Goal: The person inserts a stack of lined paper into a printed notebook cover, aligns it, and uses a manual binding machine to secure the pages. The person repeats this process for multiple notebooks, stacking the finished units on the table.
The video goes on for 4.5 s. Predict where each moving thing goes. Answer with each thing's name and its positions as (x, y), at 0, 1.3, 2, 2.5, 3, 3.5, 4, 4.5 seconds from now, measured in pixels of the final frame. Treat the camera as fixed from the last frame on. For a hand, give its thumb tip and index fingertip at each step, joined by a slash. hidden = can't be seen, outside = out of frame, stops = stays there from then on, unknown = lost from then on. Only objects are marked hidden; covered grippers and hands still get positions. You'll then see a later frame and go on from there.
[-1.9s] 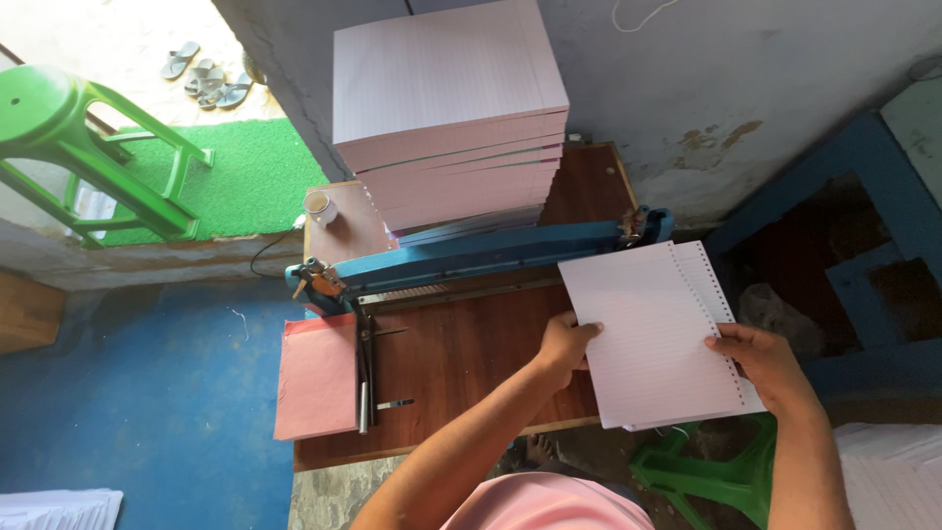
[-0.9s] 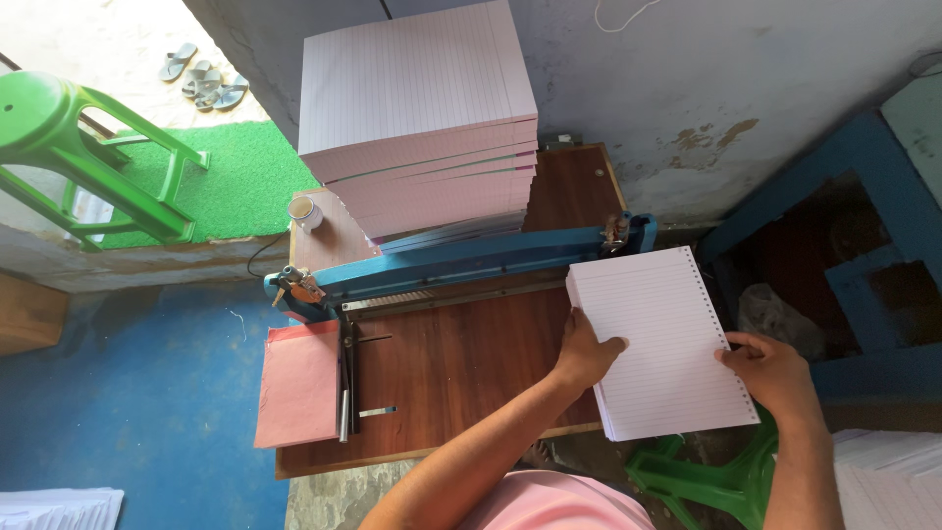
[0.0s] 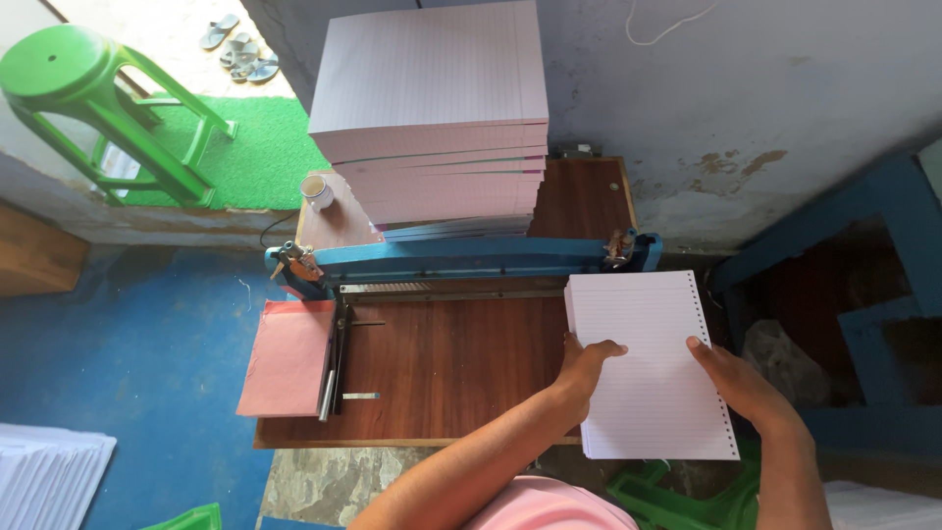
bunch of white lined sheets: (651, 364) (506, 394) stops
left hand: (624, 351)/(575, 336) (465, 301)/(462, 290) (464, 303)/(462, 293) (462, 306)/(460, 296) (460, 310)/(460, 301) (454, 302)/(460, 294) (476, 141)/(495, 149) (480, 131)/(497, 132)
right hand: (692, 342)/(701, 354) (498, 120)/(499, 108) (503, 117)/(506, 105) (506, 116)/(508, 104) (499, 114)/(506, 109) (497, 117)/(500, 121) (495, 111)/(504, 111) (491, 115)/(500, 119)

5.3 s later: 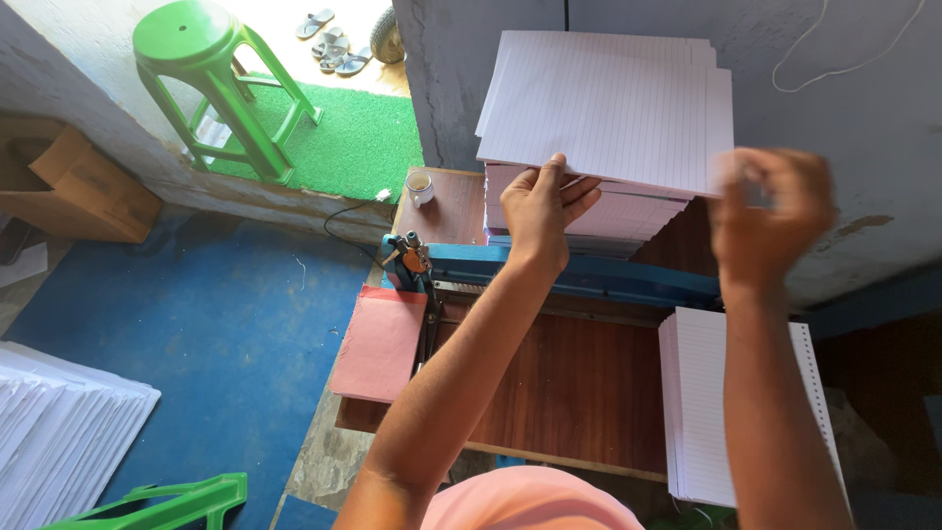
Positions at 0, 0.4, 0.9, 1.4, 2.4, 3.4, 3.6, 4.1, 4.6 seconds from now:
bunch of white lined sheets: (606, 116) (607, 119) (608, 120) (613, 120) (544, 303) (525, 347) (520, 343) (512, 340) (511, 341)
left hand: (557, 155)/(572, 172) (557, 158)/(571, 173) (558, 156)/(573, 171) (528, 146)/(539, 158) (469, 353)/(478, 357) (478, 371)/(484, 375) (474, 361)/(480, 363) (465, 357)/(470, 360) (476, 363)/(477, 372)
right hand: (724, 152)/(736, 163) (732, 172)/(727, 181) (718, 172)/(709, 184) (718, 168)/(712, 177) (622, 374)/(611, 373) (587, 383)/(583, 388) (582, 372)/(577, 376) (571, 370)/(567, 376) (575, 360)/(572, 366)

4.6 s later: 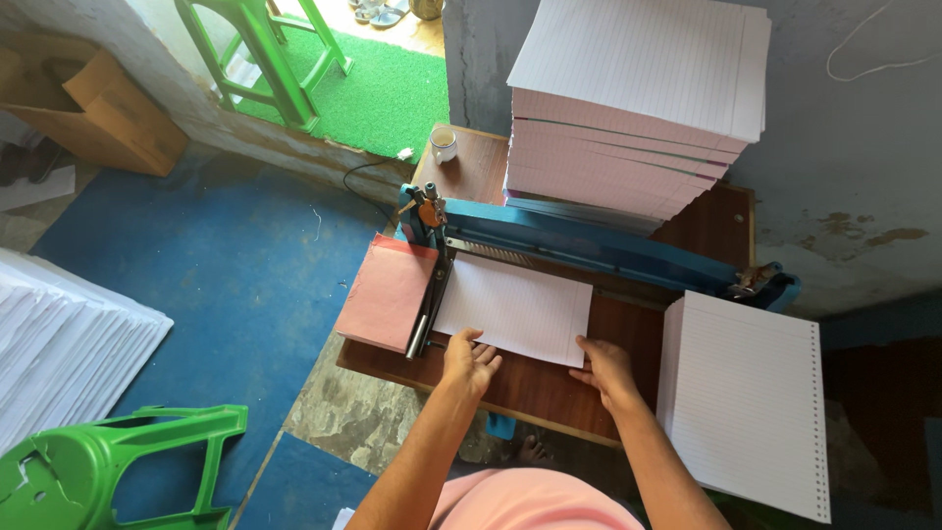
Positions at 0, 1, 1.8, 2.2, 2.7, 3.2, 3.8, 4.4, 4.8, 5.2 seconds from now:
bunch of white lined sheets: (515, 308) (514, 310) (514, 309) (516, 309) (514, 308) (518, 316) (525, 315) (562, 292) (590, 283) (657, 349)
left hand: (478, 325)/(478, 335) (481, 338)/(489, 335) (486, 341)/(490, 336) (485, 342)/(490, 338) (478, 337)/(489, 337) (500, 374)/(500, 354) (519, 353)/(536, 332) (535, 294)/(552, 275) (537, 254)/(541, 252) (603, 313)/(603, 305)
right hand: (577, 334)/(573, 340) (575, 322)/(580, 327) (575, 323)/(584, 327) (579, 326)/(585, 327) (577, 330)/(579, 324) (578, 345)/(579, 342) (595, 349)/(595, 346) (601, 319)/(604, 297) (631, 315)/(626, 306) (718, 356)/(716, 344)

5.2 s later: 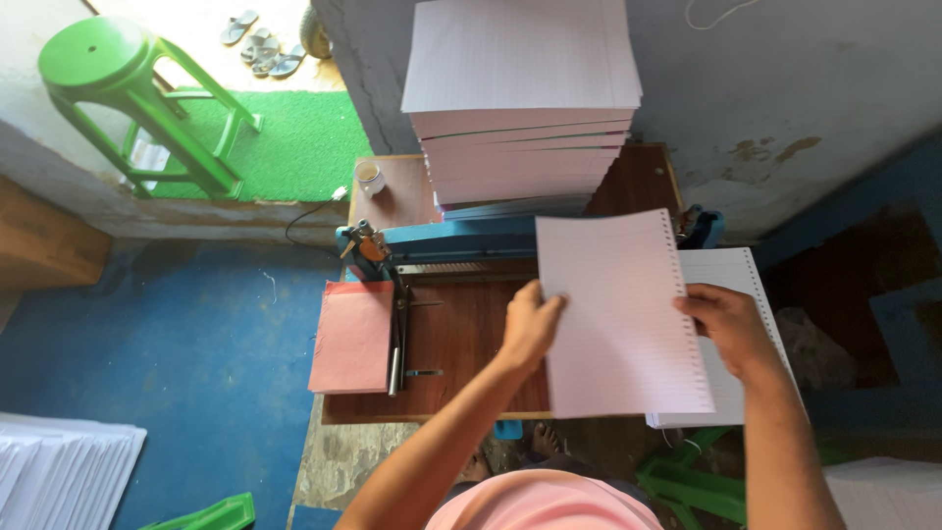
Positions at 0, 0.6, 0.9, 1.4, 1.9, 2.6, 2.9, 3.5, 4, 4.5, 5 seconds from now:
bunch of white lined sheets: (620, 314) (718, 332) (723, 333) (716, 335) (722, 332) (721, 333) (700, 335) stops
lined sheets with teal printed cover: (520, 53) (520, 53) (520, 53) (520, 53) (520, 53) (520, 53) (520, 53) (517, 52) (523, 45) (524, 45) (522, 33)
left hand: (563, 294)/(562, 287) (661, 317)/(645, 319) (658, 322)/(645, 321) (665, 338)/(638, 316) (686, 325)/(646, 313) (683, 319)/(658, 312) (612, 293)/(594, 281) (504, 214)/(505, 203) (491, 238)/(493, 228) (490, 232)/(494, 222) (485, 216)/(487, 208)
right hand: (677, 302)/(673, 291) (762, 326)/(768, 319) (760, 331)/(769, 319) (760, 313)/(761, 319) (785, 287)/(739, 321) (767, 292)/(741, 320) (789, 236)/(798, 238) (564, 129)/(565, 94) (571, 98)/(573, 87) (577, 103)/(575, 84) (582, 67)/(580, 53)

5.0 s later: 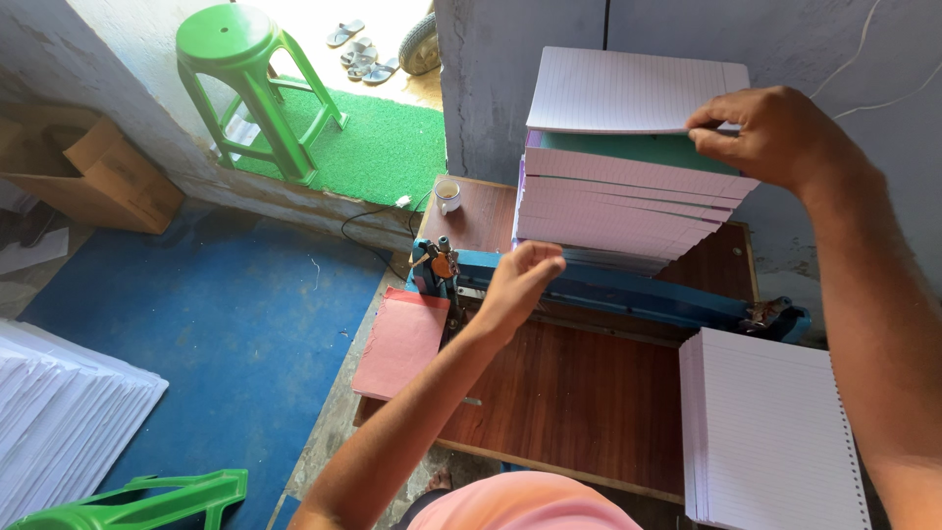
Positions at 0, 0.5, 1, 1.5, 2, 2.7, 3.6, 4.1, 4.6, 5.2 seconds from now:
lined sheets with teal printed cover: (640, 94) (641, 91) (652, 118) (669, 119) (651, 202) (576, 329) (572, 340) stops
left hand: (562, 259)/(562, 251) (554, 127)/(562, 85) (554, 126)/(566, 123) (549, 115)/(562, 105) (521, 169)/(515, 129) (500, 310)/(500, 298) (501, 318)/(503, 306) (494, 318)/(498, 307) (493, 316)/(499, 312) (491, 318)/(499, 315)
right hand: (695, 138)/(694, 124) (700, 121)/(707, 118) (748, 175)/(754, 157) (771, 143)/(774, 127) (797, 217)/(798, 212) (656, 344)/(654, 330) (645, 349)/(640, 332) (641, 345)/(634, 333) (635, 339)/(631, 334) (641, 345)/(633, 338)

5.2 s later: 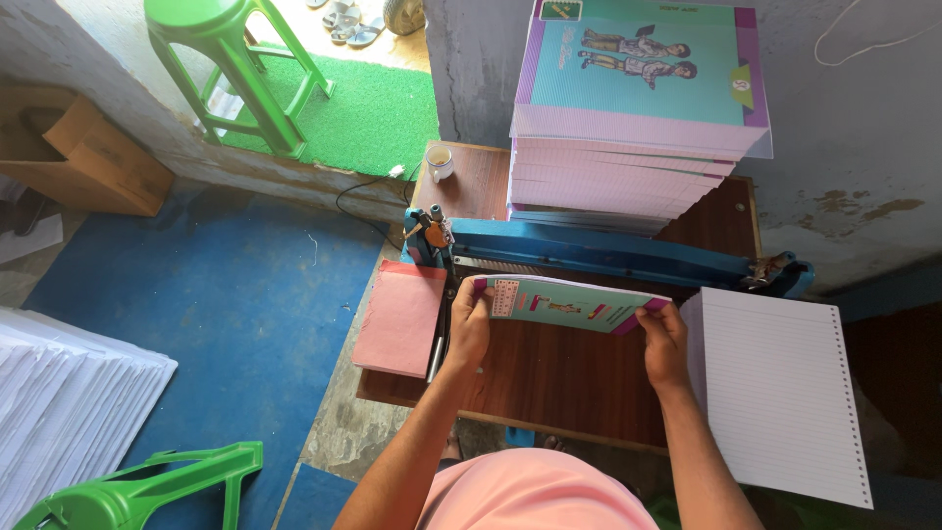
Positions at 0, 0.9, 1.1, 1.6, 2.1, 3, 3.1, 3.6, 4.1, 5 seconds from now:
lined sheets with teal printed cover: (567, 303) (568, 307) (568, 310) (568, 312) (547, 347) (545, 321) (543, 322) (530, 321) stops
left hand: (489, 286)/(497, 283) (492, 285)/(496, 281) (491, 290)/(494, 282) (462, 295)/(491, 300) (471, 328)/(486, 344) (490, 302)/(491, 306) (496, 313)/(493, 306) (518, 350)/(515, 360) (500, 339)/(500, 354) (503, 336)/(494, 350)
right hand: (641, 307)/(633, 300) (655, 317)/(653, 310) (658, 322)/(653, 316) (683, 322)/(655, 327) (626, 382)/(617, 380) (613, 352)/(608, 345) (612, 351)/(608, 344) (599, 349)/(593, 342) (586, 343)/(597, 333) (579, 373)/(596, 330)

